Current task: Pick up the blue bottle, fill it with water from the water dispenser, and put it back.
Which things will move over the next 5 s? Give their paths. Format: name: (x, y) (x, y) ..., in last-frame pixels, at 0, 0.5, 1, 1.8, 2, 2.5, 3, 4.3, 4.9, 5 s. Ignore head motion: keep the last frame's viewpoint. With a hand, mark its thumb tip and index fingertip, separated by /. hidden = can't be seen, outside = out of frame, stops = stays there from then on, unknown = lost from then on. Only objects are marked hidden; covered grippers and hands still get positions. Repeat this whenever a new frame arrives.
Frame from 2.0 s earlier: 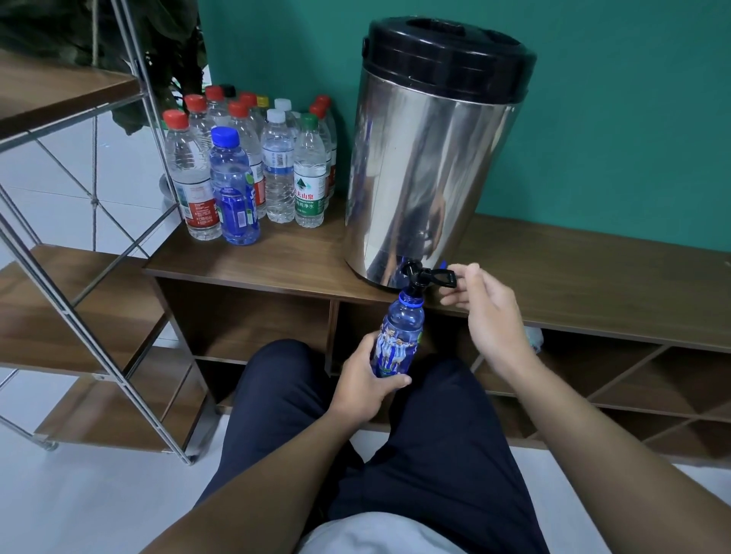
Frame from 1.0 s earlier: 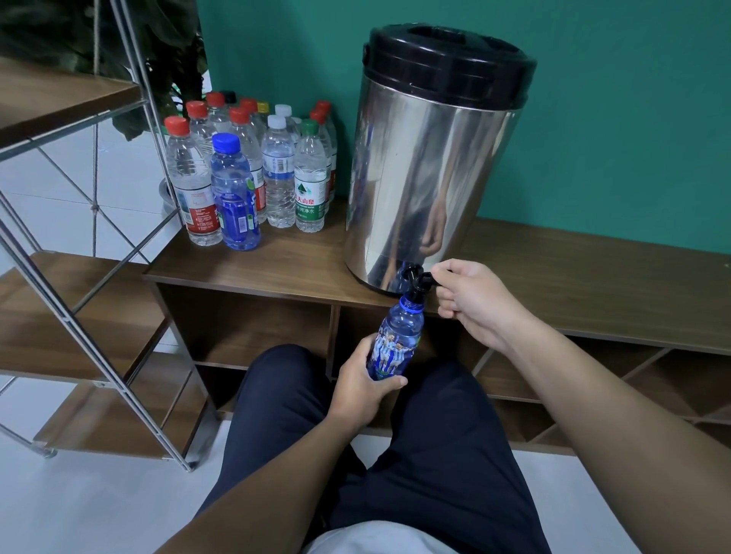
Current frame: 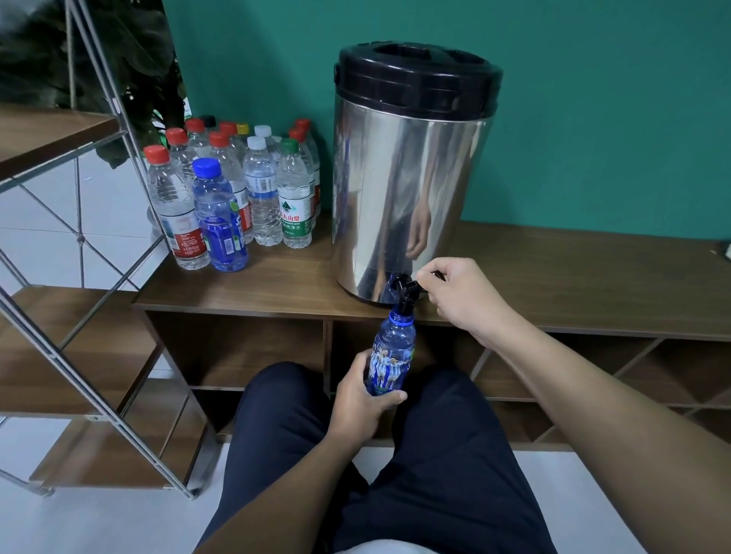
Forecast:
blue plastic bottle: (391, 355) (391, 356) (391, 358) (393, 366) (396, 369) (408, 365) (402, 343) (274, 247) (291, 235) (289, 238)
blue bottle cap: hidden hidden (434, 278) (462, 299) (458, 306) (428, 326) (430, 297) (276, 195) (297, 190) (295, 197)
left hand: (405, 397)/(385, 354) (405, 397)/(384, 353) (404, 400)/(385, 355) (404, 413)/(388, 370) (406, 416)/(390, 371) (417, 413)/(401, 362) (411, 400)/(396, 341) (299, 305)/(272, 255) (216, 162)/(196, 135) (223, 162)/(200, 136)
right hand: (421, 272)/(416, 286) (422, 273)/(416, 287) (438, 246)/(434, 285) (454, 306)/(463, 294) (450, 310)/(454, 308) (432, 334)/(418, 319) (408, 304)/(455, 306) (249, 256)/(263, 225) (271, 249)/(293, 220) (268, 252)/(291, 223)

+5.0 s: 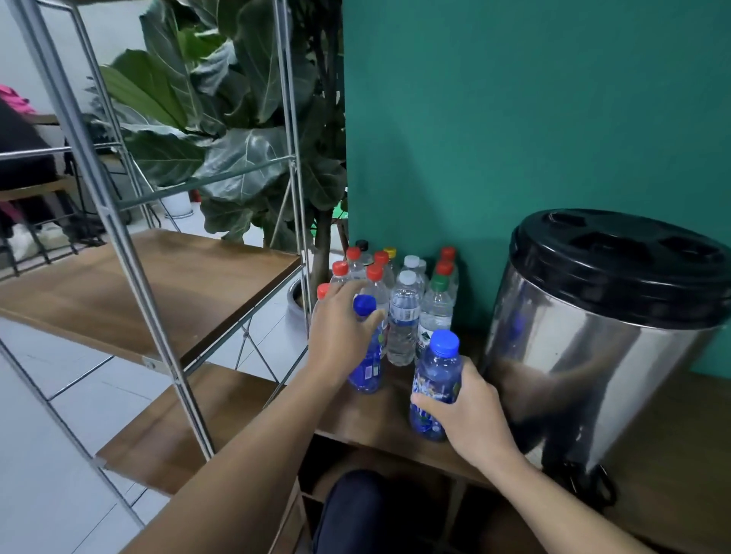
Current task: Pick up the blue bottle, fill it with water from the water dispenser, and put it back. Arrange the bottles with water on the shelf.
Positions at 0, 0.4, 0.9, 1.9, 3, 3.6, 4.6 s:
blue plastic bottle: (435, 387) (427, 380) (425, 374) (424, 321) outside outside outside
blue bottle cap: (444, 343) (435, 336) (432, 334) (425, 259) outside outside outside
blue plastic bottle: (365, 346) (379, 356) (383, 361) (368, 306) outside outside outside
left hand: (382, 306)/(365, 280) (394, 322)/(382, 309) (393, 374)/(378, 332) (395, 294)/(365, 273) outside outside outside
right hand: (412, 401)/(438, 369) (407, 394)/(430, 365) (405, 398)/(427, 366) (396, 310)/(426, 296) outside outside outside

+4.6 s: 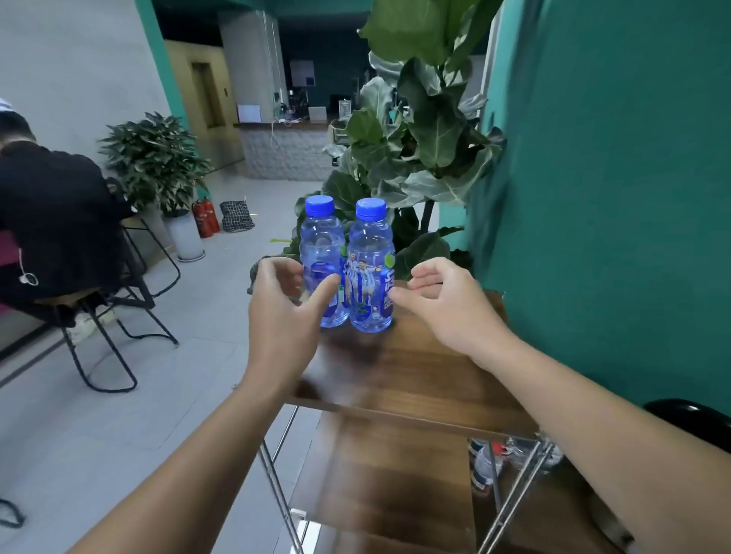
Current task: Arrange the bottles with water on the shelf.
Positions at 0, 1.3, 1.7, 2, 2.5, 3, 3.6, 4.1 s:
red-capped water bottle: (487, 464) (487, 464) (485, 465) (487, 469) (557, 437) (653, 353) (452, 278) (444, 274)
green-capped water bottle: (559, 441) (559, 441) (558, 442) (558, 447) (594, 432) (694, 348) (493, 283) (482, 279)
left hand: (336, 277)/(307, 277) (548, 432)/(540, 414) (512, 452)/(498, 436) (506, 455)/(509, 448) (589, 413)/(586, 411) (713, 279)/(707, 297) (481, 205)/(480, 218) (464, 209)/(455, 175)
right hand: (389, 294)/(411, 276) (588, 416)/(600, 403) (565, 411)/(569, 406) (576, 426)/(577, 419) (627, 403)/(623, 394) outside (522, 204)/(509, 213) (498, 207)/(493, 213)

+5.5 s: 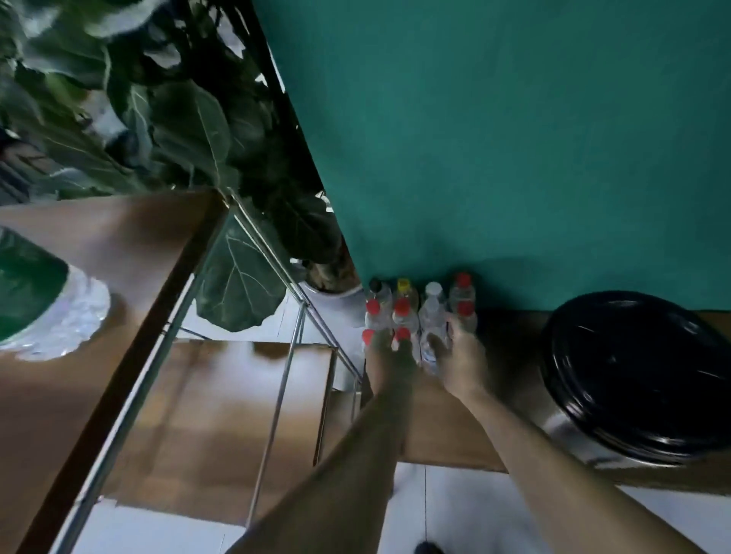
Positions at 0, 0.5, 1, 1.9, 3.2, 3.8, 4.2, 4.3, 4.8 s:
red-capped water bottle: (402, 345) (401, 345) (399, 345) hidden outside stops
white-capped water bottle with blue label: (433, 346) (436, 349) (440, 354) hidden outside stops
red-capped water bottle: (369, 340) (369, 340) (369, 340) (369, 340) (369, 340) (369, 340) (369, 340) (369, 340) (381, 354)

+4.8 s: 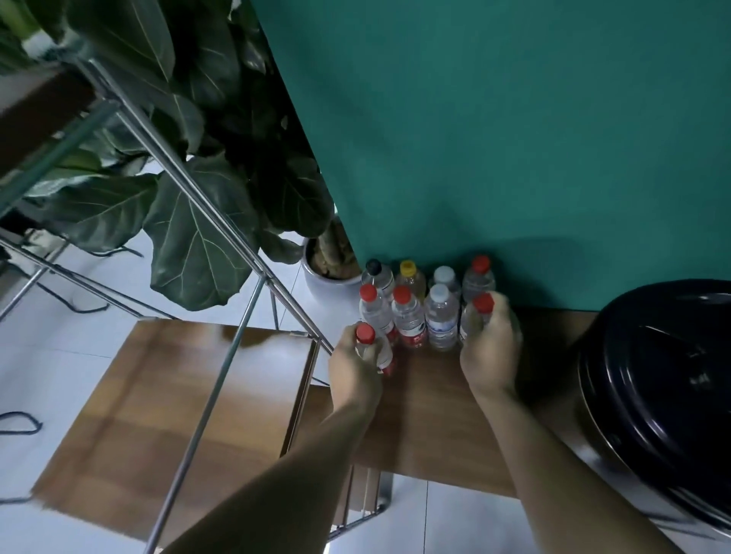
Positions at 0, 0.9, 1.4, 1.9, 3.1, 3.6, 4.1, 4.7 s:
red-capped water bottle: (375, 308) (375, 308) (375, 308) (375, 308) (375, 308) (375, 308) (371, 310) (371, 420)
white-capped water bottle with blue label: (441, 316) (441, 316) (441, 316) (441, 316) (441, 316) (441, 316) (437, 307) (437, 416)

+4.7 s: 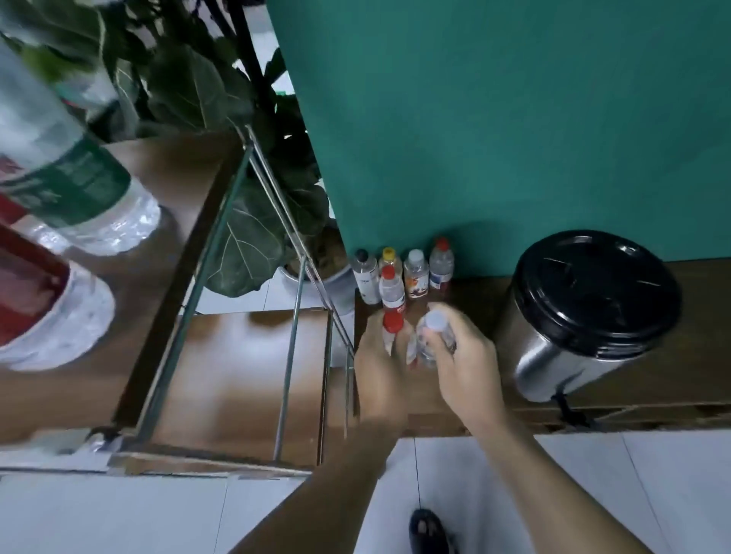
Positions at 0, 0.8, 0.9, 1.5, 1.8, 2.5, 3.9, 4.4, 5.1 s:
red-capped water bottle: (397, 337) outside (86, 553) (102, 382) (104, 382) (113, 383) stops
white-capped water bottle with blue label: (434, 337) outside (196, 529) (161, 377) (162, 376) (174, 374) stops
red-capped water bottle: (392, 289) (392, 289) (392, 289) (392, 289) (392, 289) hidden (393, 288) (397, 329) (350, 501)
red-capped water bottle: (441, 264) (441, 264) hidden hidden hidden hidden hidden (450, 317) (423, 481)
left hand: (405, 329)/(407, 322) outside (46, 542)/(38, 539) (62, 367)/(65, 357) (64, 366)/(66, 357) (150, 503)/(160, 510) (407, 272)/(398, 257) (408, 313)/(409, 308) (323, 550)/outside
right hand: (429, 331)/(432, 308) outside/(166, 552) outside/(124, 520) (88, 374)/(95, 357) (79, 370)/(88, 352) (138, 488)/(129, 479) unknown

